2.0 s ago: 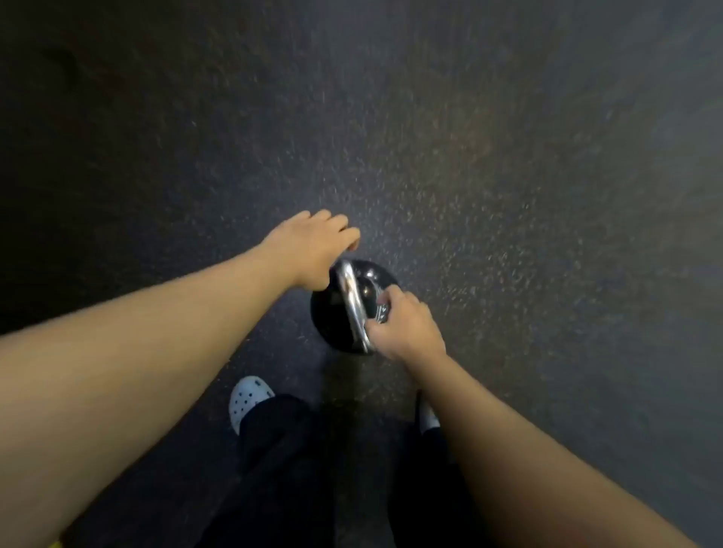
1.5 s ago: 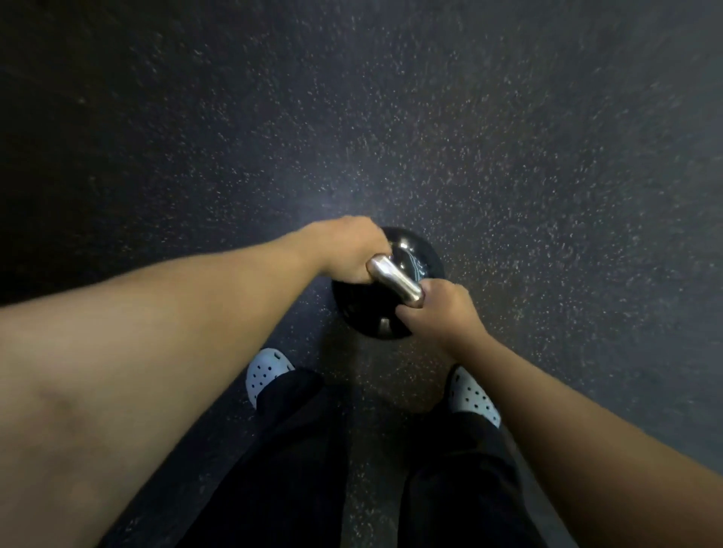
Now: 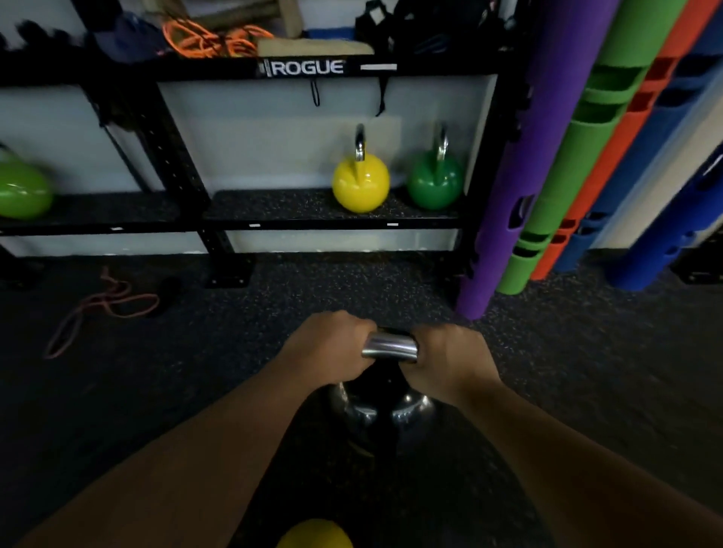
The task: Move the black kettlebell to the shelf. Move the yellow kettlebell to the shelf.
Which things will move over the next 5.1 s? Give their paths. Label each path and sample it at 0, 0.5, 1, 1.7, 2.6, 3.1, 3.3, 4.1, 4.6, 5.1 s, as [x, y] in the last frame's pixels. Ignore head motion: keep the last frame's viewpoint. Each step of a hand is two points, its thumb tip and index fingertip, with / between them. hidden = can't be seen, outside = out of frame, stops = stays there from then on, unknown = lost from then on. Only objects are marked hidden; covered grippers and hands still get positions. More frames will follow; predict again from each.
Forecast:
black kettlebell: [382, 401] [311, 289] [258, 213] [261, 181] stops
yellow kettlebell: [314, 536] [314, 536] [314, 536] [314, 536] [314, 536] [314, 536] [314, 536] outside outside [318, 483]
left hand: [372, 351]/[369, 344] [278, 238]/[277, 234] [232, 173]/[234, 167] [240, 148]/[239, 142] [260, 147]/[271, 132] [347, 269]/[369, 267] [358, 376]/[382, 392] outside [301, 533]/[303, 535] [296, 446]/[297, 442]
right hand: [409, 358]/[411, 350] [308, 239]/[310, 233] [260, 179]/[259, 167] [258, 148]/[257, 140] [282, 149]/[292, 138] [351, 307]/[370, 298] [354, 419]/[380, 414] outside outside [300, 475]/[305, 488]

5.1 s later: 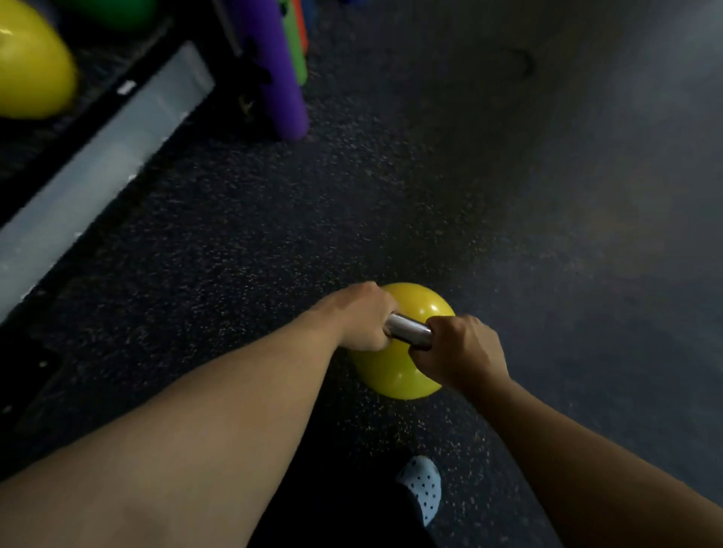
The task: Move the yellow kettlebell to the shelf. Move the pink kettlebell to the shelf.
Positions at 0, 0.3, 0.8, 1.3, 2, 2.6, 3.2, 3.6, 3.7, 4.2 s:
yellow kettlebell: [402, 342] [295, 327] outside outside outside outside outside stops
left hand: [382, 337]/[381, 332] [255, 328]/[256, 318] outside outside outside outside outside outside outside outside
right hand: [413, 344]/[426, 344] [286, 323]/[305, 314] outside outside outside outside outside outside unknown

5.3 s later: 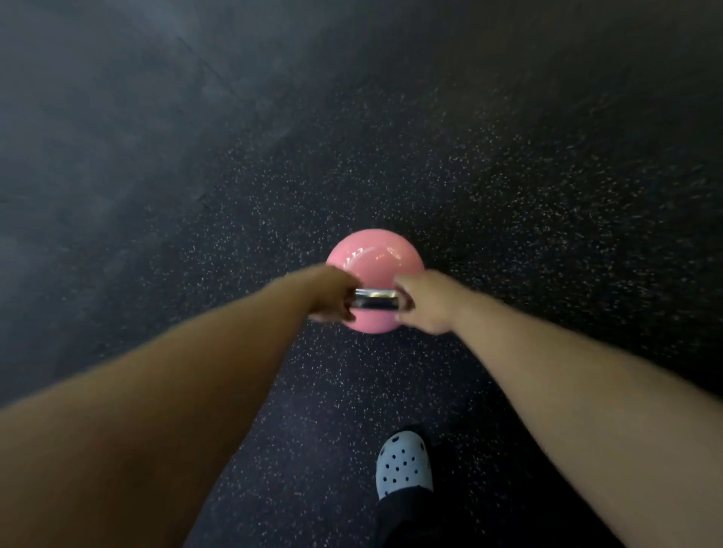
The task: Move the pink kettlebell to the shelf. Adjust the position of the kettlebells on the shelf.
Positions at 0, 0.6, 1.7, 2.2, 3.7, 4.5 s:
pink kettlebell: [375, 280] outside hidden hidden hidden hidden
left hand: [349, 316]/[353, 303] outside unknown
right hand: [398, 319]/[398, 306] outside unknown

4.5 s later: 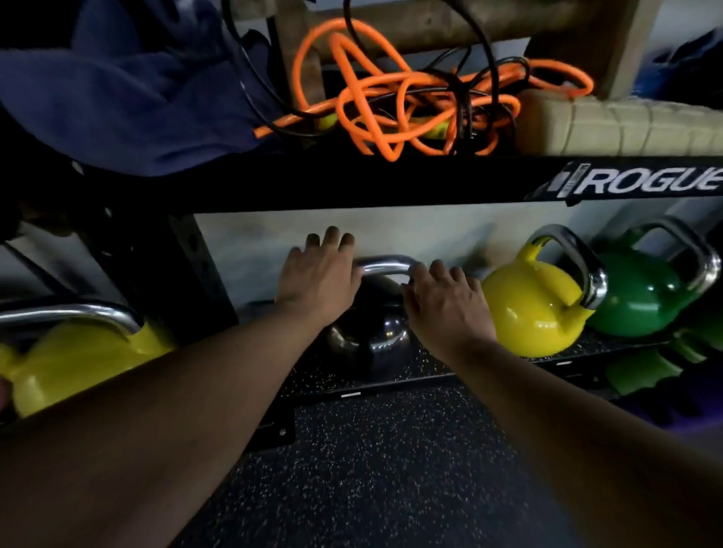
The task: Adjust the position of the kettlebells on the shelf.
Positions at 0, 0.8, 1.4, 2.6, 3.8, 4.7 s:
left hand: [361, 265]/[343, 244] [365, 257]/[329, 248] [364, 254]/[348, 241] [363, 249]/[360, 240] [119, 330]/[129, 324] outside
right hand: [405, 283]/[415, 269] [389, 270]/[402, 270] [402, 277]/[389, 269] [389, 279]/[386, 260] [192, 356]/[205, 324] [7, 315]/[72, 304]

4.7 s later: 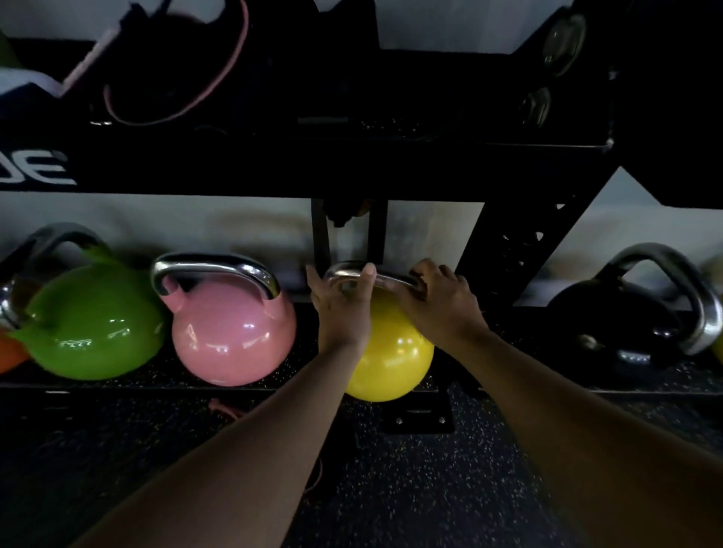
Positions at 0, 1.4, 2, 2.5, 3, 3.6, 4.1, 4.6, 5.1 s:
yellow kettlebell: [384, 342] [383, 331] [378, 328] [364, 322] stops
pink kettlebell: [232, 325] [232, 325] [232, 325] [232, 325] [248, 327] [257, 324] [253, 326] [261, 322] [258, 321]
left hand: [370, 266]/[317, 261] [373, 234]/[379, 232] [376, 239]/[375, 235] [220, 269]/[199, 273] [196, 252]/[153, 270] [194, 244]/[184, 232] [193, 232]/[204, 224] [203, 233]/[218, 225] [206, 232]/[224, 229]
right hand: [387, 283]/[409, 278] [404, 284]/[396, 265] [402, 281]/[395, 263] [338, 275]/[337, 243] [208, 263]/[240, 250] [226, 262]/[229, 275] [215, 279]/[214, 268] [209, 279]/[215, 261] [202, 278]/[214, 260]

